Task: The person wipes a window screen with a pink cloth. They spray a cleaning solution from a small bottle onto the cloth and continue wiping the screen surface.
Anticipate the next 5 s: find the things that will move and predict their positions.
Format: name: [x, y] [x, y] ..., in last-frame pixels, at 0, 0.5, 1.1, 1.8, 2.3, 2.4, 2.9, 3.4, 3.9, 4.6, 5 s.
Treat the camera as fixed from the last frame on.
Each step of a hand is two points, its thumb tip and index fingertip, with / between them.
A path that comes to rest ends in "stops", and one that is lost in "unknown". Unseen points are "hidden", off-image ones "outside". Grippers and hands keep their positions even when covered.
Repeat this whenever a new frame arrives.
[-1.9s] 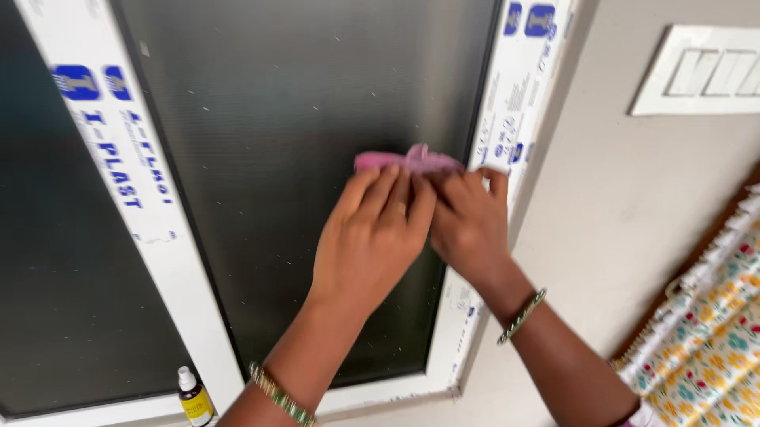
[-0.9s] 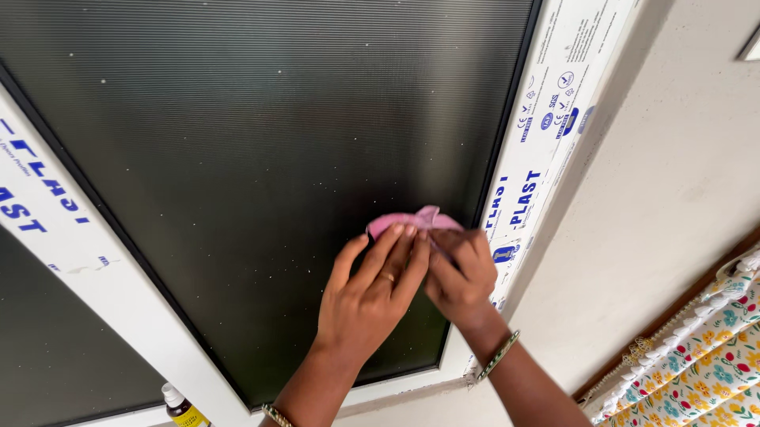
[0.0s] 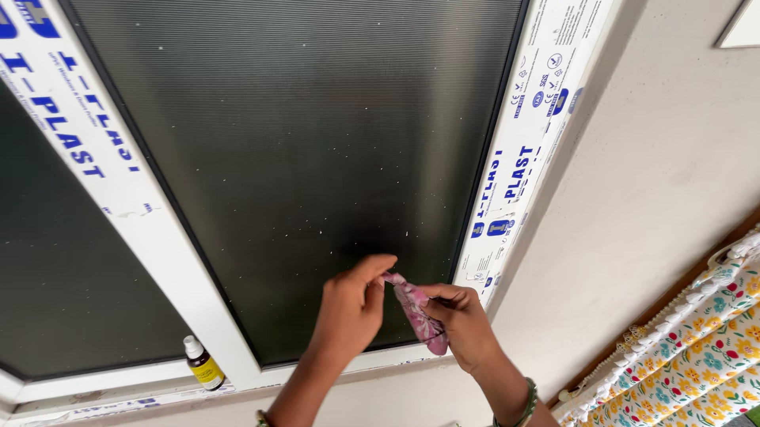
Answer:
pink cloth: [417, 312] [406, 310] [354, 69] [377, 109] [395, 176] [399, 191] [400, 258] [403, 249] [345, 102] [367, 152] [382, 199]
left hand: [380, 281]/[391, 261] [383, 291]/[392, 269] [347, 122]/[357, 77] [366, 141]/[377, 112] [388, 199]/[398, 179] [391, 212]/[401, 192] [391, 278]/[401, 262] [385, 279]/[394, 261] [340, 140]/[352, 110] [356, 183]/[365, 160] [370, 223]/[379, 202]
right hand: [422, 305]/[411, 294] [411, 293]/[398, 285] [380, 109]/[362, 89] [396, 149]/[384, 136] [412, 210]/[403, 199] [414, 221]/[405, 210] [412, 288]/[405, 276] [409, 281]/[400, 267] [375, 148]/[352, 133] [395, 188]/[371, 174] [404, 234]/[384, 221]

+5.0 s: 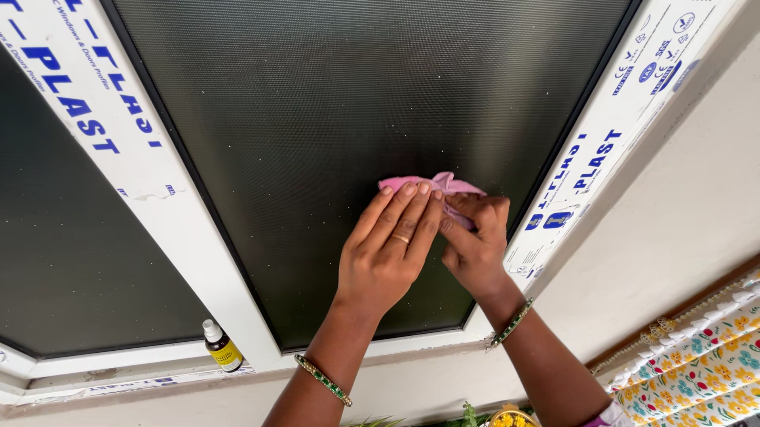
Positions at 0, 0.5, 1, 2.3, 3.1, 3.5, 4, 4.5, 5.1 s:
pink cloth: [435, 186] [431, 240] [420, 246] [373, 118] [283, 62] [218, 73] [266, 128] [272, 142] [254, 163]
left hand: [425, 216]/[438, 192] [417, 265]/[431, 245] [411, 282]/[424, 258] [360, 156]/[373, 129] [271, 117]/[282, 81] [199, 117]/[208, 88] [250, 185]/[241, 147] [251, 187]/[256, 146] [236, 219]/[230, 182]
right hand: [452, 225]/[433, 211] [443, 277]/[430, 259] [445, 290]/[423, 267] [401, 165]/[372, 149] [312, 138]/[298, 114] [252, 148]/[240, 137] [292, 182]/[274, 166] [294, 191]/[282, 175] [283, 213]/[265, 197]

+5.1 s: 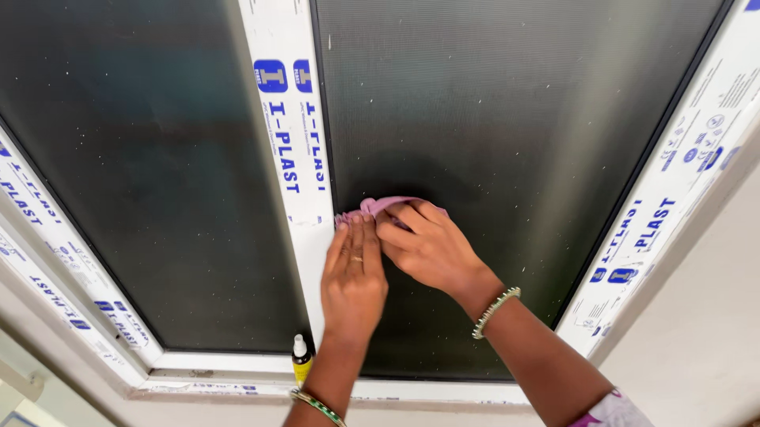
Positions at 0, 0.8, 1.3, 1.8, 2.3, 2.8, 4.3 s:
pink cloth: [380, 208] [376, 218] [442, 228] [399, 236] [411, 246] [443, 259] [450, 276]
left hand: [363, 245]/[365, 219] [350, 252]/[355, 228] [426, 259]/[428, 237] [372, 261]/[378, 239] [394, 284]/[391, 261] [419, 287]/[424, 263] [425, 307]/[431, 278]
right hand: [394, 244]/[383, 232] [379, 260]/[371, 249] [456, 264]/[443, 254] [399, 271]/[388, 251] [417, 281]/[408, 272] [440, 301]/[430, 274] [437, 330]/[436, 296]

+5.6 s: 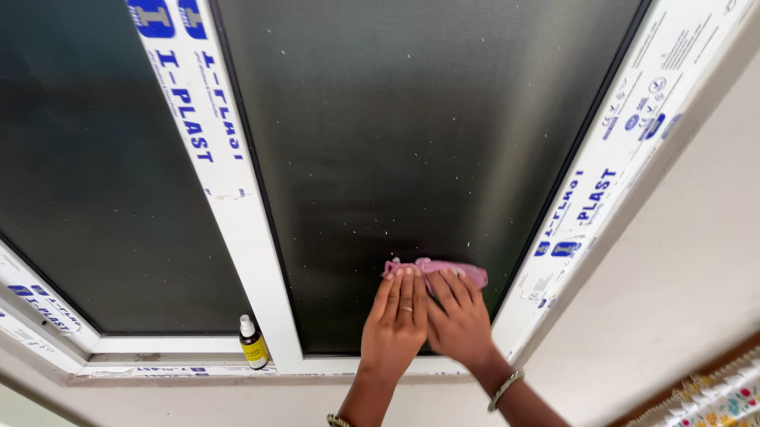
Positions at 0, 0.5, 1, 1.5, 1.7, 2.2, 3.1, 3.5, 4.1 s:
pink cloth: [433, 269] [344, 269] [328, 302] [331, 333] [329, 343] [323, 353] [403, 351] [451, 353] [453, 409]
left hand: [406, 299]/[411, 276] [315, 298]/[323, 274] [296, 329]/[300, 306] [305, 366]/[306, 337] [305, 377]/[308, 346] [312, 383]/[313, 355] [393, 375]/[392, 352] [434, 375]/[435, 352] [418, 393]/[414, 363]
right hand: [423, 310]/[419, 288] [339, 315]/[333, 288] [320, 332]/[311, 316] [325, 365]/[317, 346] [327, 377]/[316, 352] [325, 385]/[321, 361] [408, 377]/[404, 353] [450, 373]/[445, 355] [460, 412]/[446, 387]

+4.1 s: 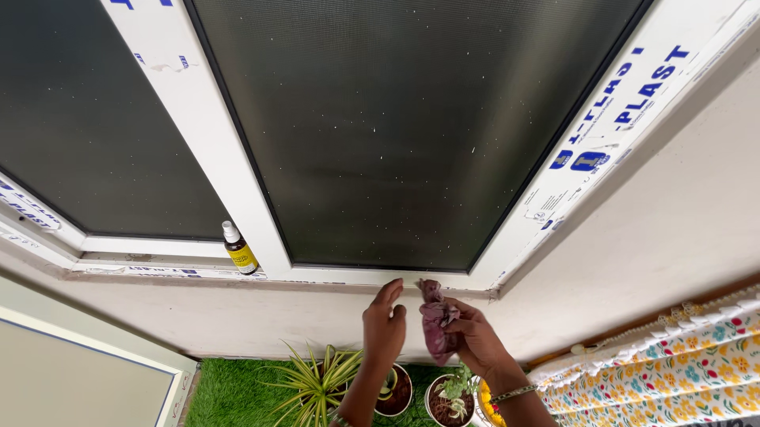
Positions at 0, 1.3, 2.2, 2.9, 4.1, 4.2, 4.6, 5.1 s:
pink cloth: [437, 321] [172, 420] [228, 331] [353, 324] [390, 339] [389, 341] [389, 350] [365, 346]
small spray bottle with yellow label: [240, 249] [236, 248] [300, 375] [400, 351] [428, 368] [422, 374] [431, 374] [411, 371]
left hand: [403, 305]/[403, 278] [181, 383]/[187, 369] [205, 319]/[224, 291] [327, 312]/[354, 288] [363, 325]/[391, 299] [364, 326]/[392, 300] [363, 342]/[383, 317] [337, 335]/[368, 310]
right hand: [444, 324]/[432, 301] [200, 260]/[242, 246] [269, 394]/[287, 311] [385, 362]/[387, 308] [412, 376]/[417, 326] [407, 380]/[415, 333] [415, 381]/[426, 327] [391, 380]/[401, 326]

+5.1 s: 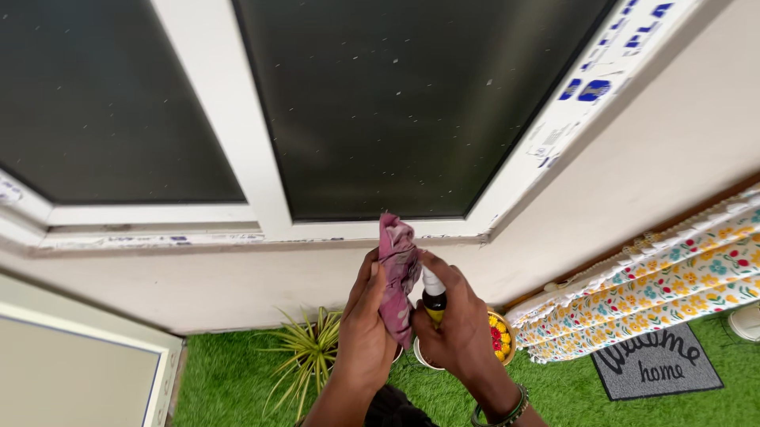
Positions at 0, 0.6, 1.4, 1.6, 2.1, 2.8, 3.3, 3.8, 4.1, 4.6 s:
pink cloth: [398, 275] [273, 245] [200, 197] [194, 204] [240, 215] [450, 208] outside outside outside outside
small spray bottle with yellow label: [435, 299] hidden hidden hidden [242, 208] stops
left hand: [371, 267]/[394, 243] [228, 237]/[273, 209] [150, 183]/[191, 158] [145, 191]/[185, 169] [200, 200]/[237, 182] [412, 187]/[406, 161] [599, 38]/outside outside outside outside
right hand: [420, 306]/[430, 254] [308, 259]/[309, 228] [224, 203]/[204, 192] [238, 203]/[215, 195] [297, 216]/[275, 212] [478, 199]/[460, 179] outside outside outside outside

